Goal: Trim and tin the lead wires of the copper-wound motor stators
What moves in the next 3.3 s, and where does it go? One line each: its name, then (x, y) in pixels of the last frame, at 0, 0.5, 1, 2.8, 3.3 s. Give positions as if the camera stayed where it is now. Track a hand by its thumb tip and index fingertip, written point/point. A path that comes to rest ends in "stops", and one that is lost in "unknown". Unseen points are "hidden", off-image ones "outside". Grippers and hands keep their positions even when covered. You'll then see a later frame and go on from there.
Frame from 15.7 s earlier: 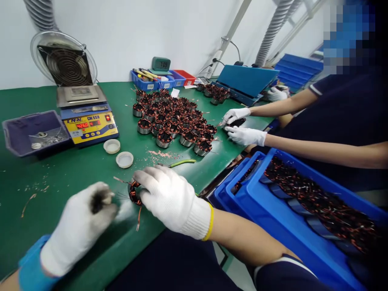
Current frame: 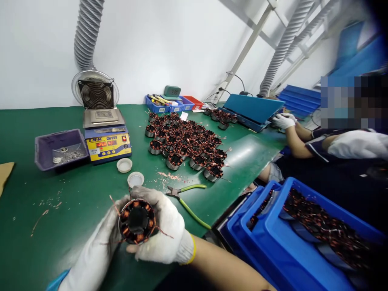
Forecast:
copper-wound motor stator: (137, 221) (149, 230) (153, 224) (129, 248) (130, 250)
right hand: (119, 252)/(132, 195) (149, 262)/(147, 211) (152, 248)/(153, 207) (205, 226)/(194, 188) (193, 204)/(182, 186)

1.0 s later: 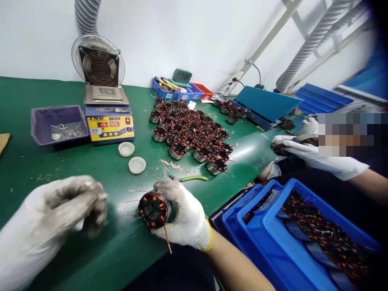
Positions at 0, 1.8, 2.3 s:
copper-wound motor stator: (154, 209) (127, 228) (128, 230)
left hand: (110, 191)/(104, 200) (140, 218)/(139, 202) (154, 210)/(143, 217)
right hand: (151, 231)/(155, 193) (203, 215)/(195, 178) (193, 194)/(183, 175)

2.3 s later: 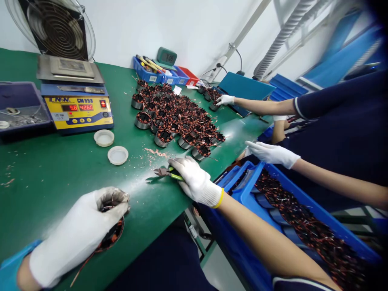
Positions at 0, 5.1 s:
green-handled wire cutters: (172, 174) (136, 187)
right hand: (179, 180)/(169, 162) (145, 195)/(135, 175)

